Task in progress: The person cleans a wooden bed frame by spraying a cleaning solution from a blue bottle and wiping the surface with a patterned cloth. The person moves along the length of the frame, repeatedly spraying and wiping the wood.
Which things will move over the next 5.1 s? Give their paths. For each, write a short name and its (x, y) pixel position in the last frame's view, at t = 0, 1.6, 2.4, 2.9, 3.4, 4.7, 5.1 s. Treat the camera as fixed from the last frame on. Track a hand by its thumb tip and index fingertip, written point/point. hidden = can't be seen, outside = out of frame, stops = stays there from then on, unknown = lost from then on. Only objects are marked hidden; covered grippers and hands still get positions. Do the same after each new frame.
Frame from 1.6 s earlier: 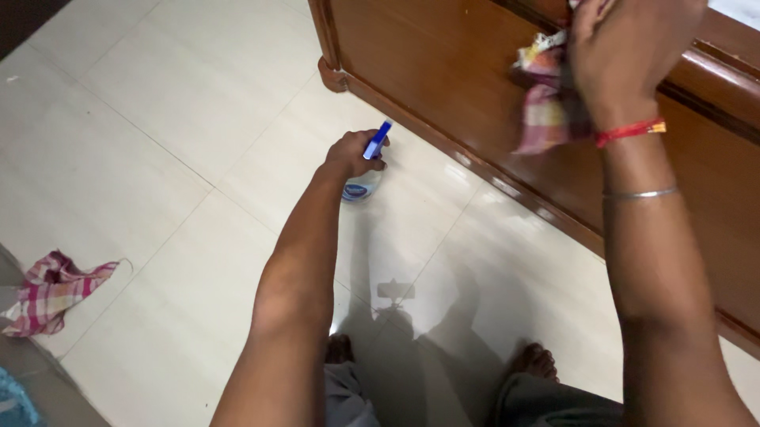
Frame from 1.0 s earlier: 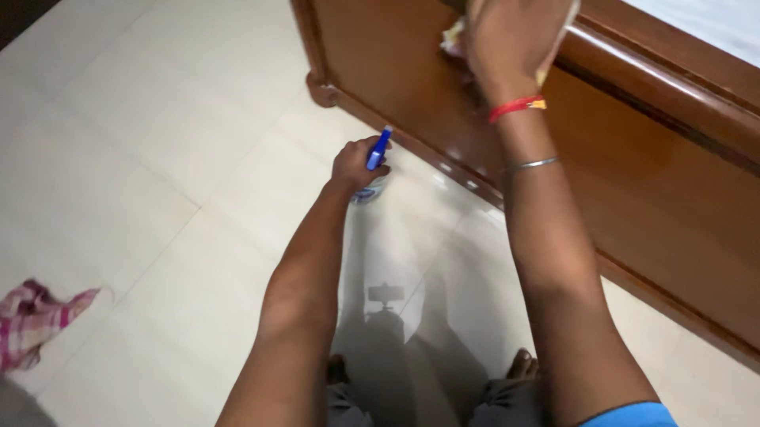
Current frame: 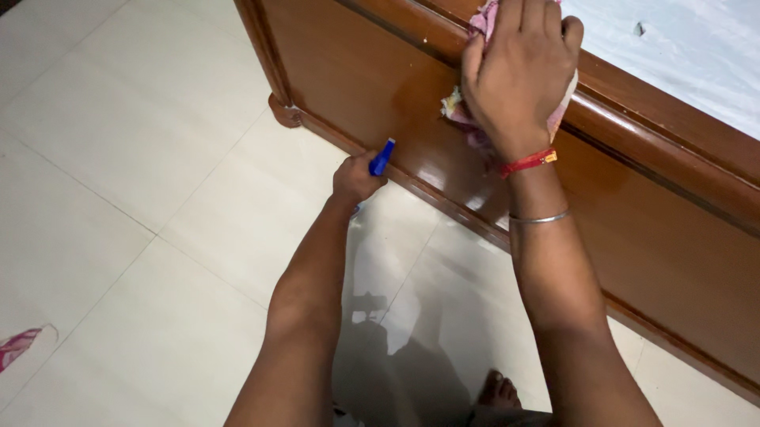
spray bottle with blue nozzle: (374, 173) (354, 184) (358, 183) (357, 182) (356, 187) (366, 179) (354, 181)
pink and yellow checked cloth: (470, 89) hidden (505, 92) (475, 32) (471, 63) (500, 51) (471, 48)
left hand: (385, 181)/(378, 164) (368, 176)/(360, 152) (373, 177)/(367, 157) (371, 176)/(365, 158) (368, 181)/(363, 164) (375, 183)/(372, 161) (368, 175)/(363, 158)

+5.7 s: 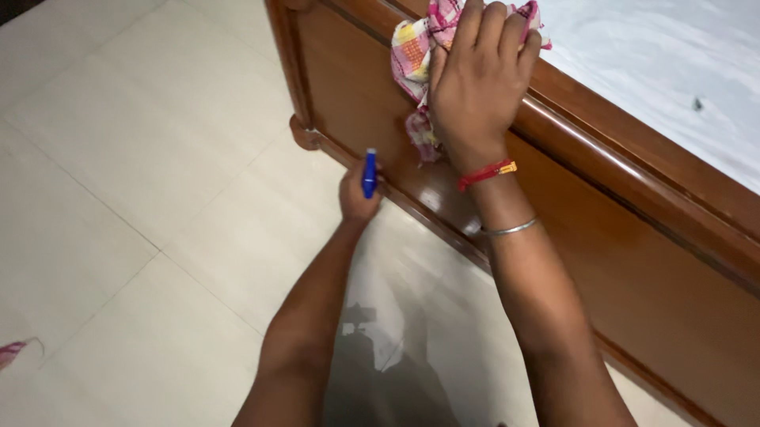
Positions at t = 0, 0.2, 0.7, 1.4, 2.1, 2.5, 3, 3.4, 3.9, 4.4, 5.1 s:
spray bottle with blue nozzle: (369, 187) (378, 190) (373, 184) (367, 186) (326, 191) (356, 194) (373, 201) (370, 203) (369, 195) (366, 210) (374, 184)
pink and yellow checked cloth: (427, 62) (374, 45) (359, 58) (612, 180) (496, 70) (443, 160) (440, 134) (419, 191) (428, 152) (411, 177) (477, 240)
left hand: (378, 180)/(376, 161) (379, 181)/(377, 161) (378, 178)/(371, 157) (377, 183)/(371, 169) (341, 189)/(333, 177) (380, 183)/(370, 168) (398, 196)/(390, 181) (391, 192)/(382, 177) (387, 182)/(380, 170) (381, 182)/(378, 174) (390, 180)/(388, 170)
right hand: (437, 48)/(481, 1) (393, 20)/outside (373, 28)/outside (666, 178)/(690, 147) (505, 88)/(533, 42) (458, 180)/(448, 143) (461, 143)/(451, 109) (426, 203)/(417, 173) (443, 170)/(438, 141) (420, 203)/(418, 186) (496, 261)/(488, 247)

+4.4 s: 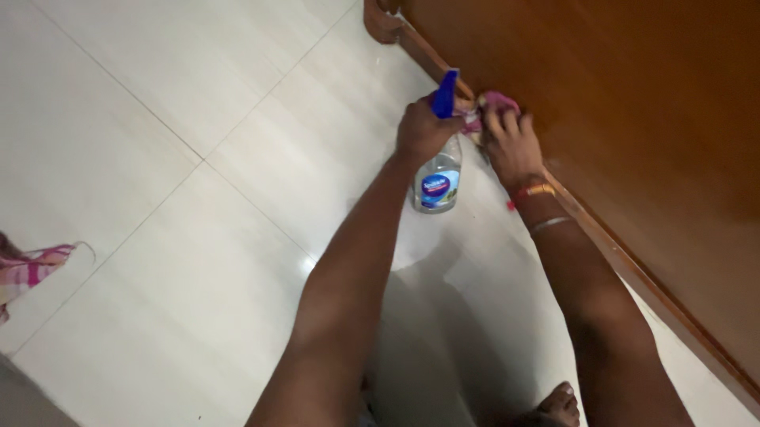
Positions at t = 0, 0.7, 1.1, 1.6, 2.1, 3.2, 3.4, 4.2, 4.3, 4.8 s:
spray bottle with blue nozzle: (439, 152) (448, 120) (468, 121) (468, 149) (507, 163) (473, 158) (474, 160) (473, 150) (466, 144) (459, 172)
pink and yellow checked cloth: (484, 114) (549, 194) (703, 152) (725, 127) (755, 89) (634, 30) (694, 48) outside outside (759, 30)
left hand: (463, 119)/(458, 108) (469, 117)/(468, 103) (488, 115)/(494, 99) (483, 138)/(481, 117) (524, 159)/(511, 137) (484, 163)/(490, 136) (481, 166)/(488, 142) (483, 165)/(485, 131) (477, 164)/(481, 129) (475, 175)/(478, 149)
right hand: (492, 147)/(491, 125) (569, 218)/(560, 202) (701, 187)/(708, 157) unknown

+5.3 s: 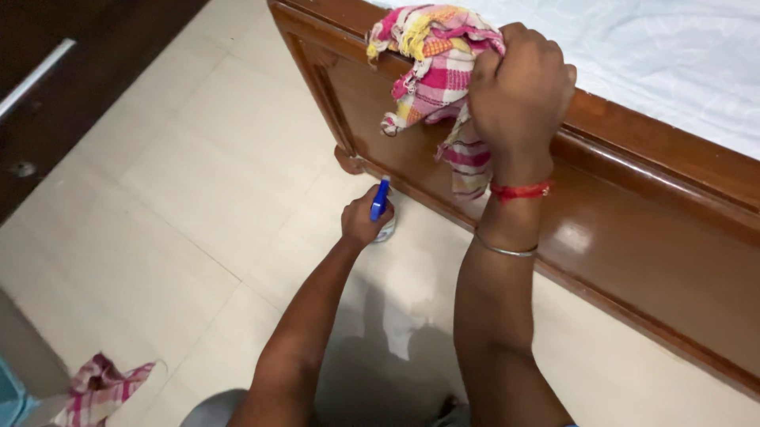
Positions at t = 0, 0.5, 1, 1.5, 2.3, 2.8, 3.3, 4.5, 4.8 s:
spray bottle with blue nozzle: (380, 213) (375, 219) (388, 208) (414, 221) (402, 200) (363, 214) (368, 204) stops
pink and yellow checked cloth: (439, 77) (434, 87) (463, 47) outside (461, 11) (442, 24) (458, 33) (370, 39) (332, 26)
left hand: (393, 212)/(388, 194) (386, 219)/(384, 200) (407, 203)/(407, 183) (425, 228)/(431, 209) (411, 204)/(411, 181) (378, 222)/(377, 200) (383, 211)/(377, 186) stops
right hand: (495, 55)/(501, 49) (484, 60)/(487, 53) (553, 13)/outside (460, 38)/(470, 14) (469, 21)/outside (455, 46)/(465, 26) (466, 43)/(481, 26) (361, 63)/(373, 20) (314, 41)/(337, 1)

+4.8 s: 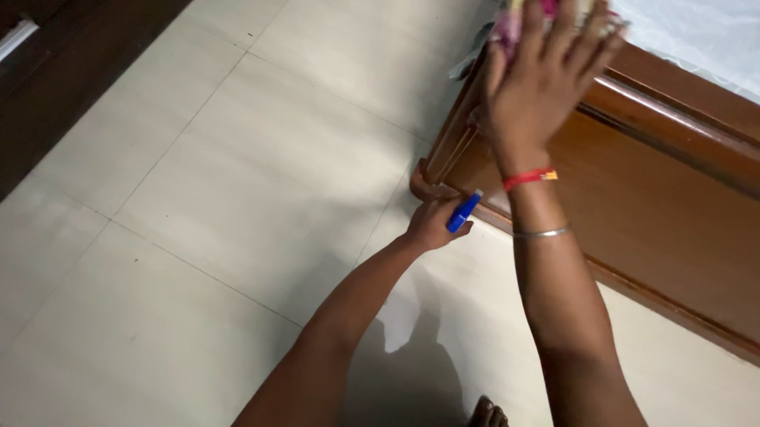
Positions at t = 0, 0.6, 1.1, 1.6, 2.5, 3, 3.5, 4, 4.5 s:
spray bottle with blue nozzle: (458, 219) (448, 225) (404, 212) (405, 188) (394, 185) (386, 187) stops
pink and yellow checked cloth: (522, 26) (448, 106) (472, 87) (434, 161) (475, 76) (445, 145) (488, 86) (453, 107) (439, 138)
left hand: (471, 226)/(470, 197) (469, 231)/(463, 210) (419, 202)/(411, 185) (415, 187)/(405, 164) (407, 182)/(398, 168) (400, 182)/(390, 169) stops
right hand: (496, 40)/outside (436, 158)/(438, 136) (475, 127)/(469, 107) (435, 193)/(426, 178) (497, 115)/(496, 102) (457, 167)/(454, 151) (506, 114)/(504, 103) (458, 129)/(463, 112) (452, 152)/(453, 136)

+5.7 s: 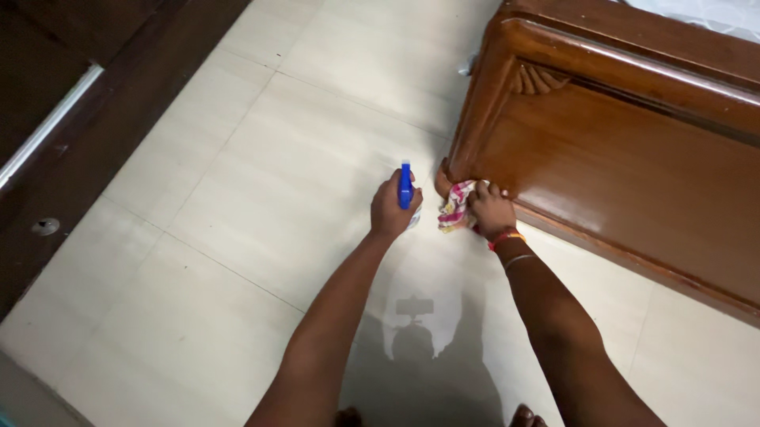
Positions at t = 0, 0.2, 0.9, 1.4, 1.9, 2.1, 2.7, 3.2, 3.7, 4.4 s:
spray bottle with blue nozzle: (407, 197) (407, 197) (419, 212) (430, 231) (417, 226) (430, 236) (459, 202) (411, 194) (437, 206) (429, 201)
pink and yellow checked cloth: (460, 204) (459, 204) (501, 209) (512, 215) (507, 217) (506, 216) (507, 199) (479, 190) (505, 198) (478, 199)
left hand: (420, 191)/(410, 180) (420, 192)/(410, 180) (435, 211)/(426, 192) (451, 236)/(451, 218) (434, 230)/(440, 219) (447, 243)/(457, 231) (476, 201)/(474, 181) (422, 193)/(418, 175) (443, 206)/(441, 181) (437, 204)/(437, 188)
right hand: (476, 213)/(472, 197) (477, 210)/(476, 198) (525, 221)/(526, 205) (524, 219)/(526, 210) (522, 223)/(522, 216) (519, 223)/(521, 218) (522, 207)/(520, 192) (493, 198)/(497, 172) (531, 187)/(529, 178) (503, 207)/(498, 188)

